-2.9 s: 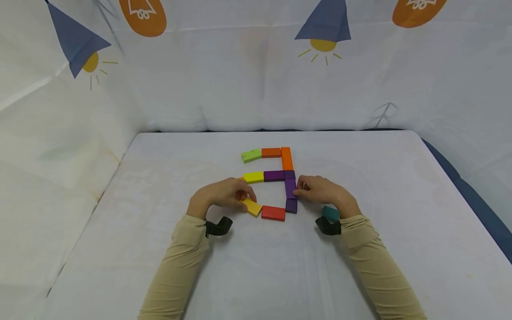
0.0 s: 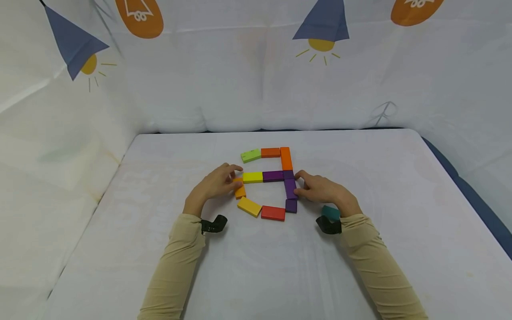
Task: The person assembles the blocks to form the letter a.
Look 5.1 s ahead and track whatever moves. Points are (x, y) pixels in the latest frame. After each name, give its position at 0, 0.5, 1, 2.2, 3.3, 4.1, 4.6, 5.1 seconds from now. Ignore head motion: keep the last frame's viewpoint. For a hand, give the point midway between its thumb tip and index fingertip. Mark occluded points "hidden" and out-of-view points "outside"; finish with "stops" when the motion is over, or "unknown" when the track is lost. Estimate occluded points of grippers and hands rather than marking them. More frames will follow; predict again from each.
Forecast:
left hand: (242, 179) (244, 181) (242, 183) (242, 184) (272, 216) (266, 208) (256, 213) (257, 199)
right hand: (297, 188) (297, 188) (296, 188) (297, 189) (297, 204) (299, 204) (298, 203) (297, 200)

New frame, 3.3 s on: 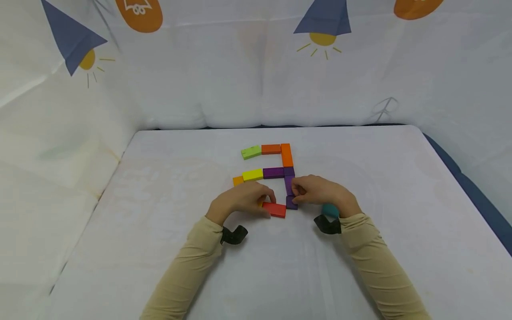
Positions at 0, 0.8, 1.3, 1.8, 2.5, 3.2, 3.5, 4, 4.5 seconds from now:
teal block: (331, 211) (331, 211) (331, 211) (331, 211) (331, 211) (332, 211) (328, 209) (320, 206) (317, 203)
left hand: (272, 213) (267, 205) (257, 210) (257, 196) (237, 168) (247, 171) stops
right hand: (297, 201) (300, 201) (299, 199) (298, 197) (314, 197) (330, 214) (325, 211) (318, 208) (315, 205)

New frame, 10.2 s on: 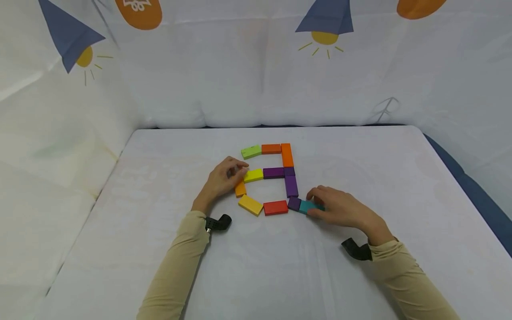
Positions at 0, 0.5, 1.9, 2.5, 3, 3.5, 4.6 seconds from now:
right hand: (311, 211) (311, 210) (311, 208) (304, 166) (295, 161) stops

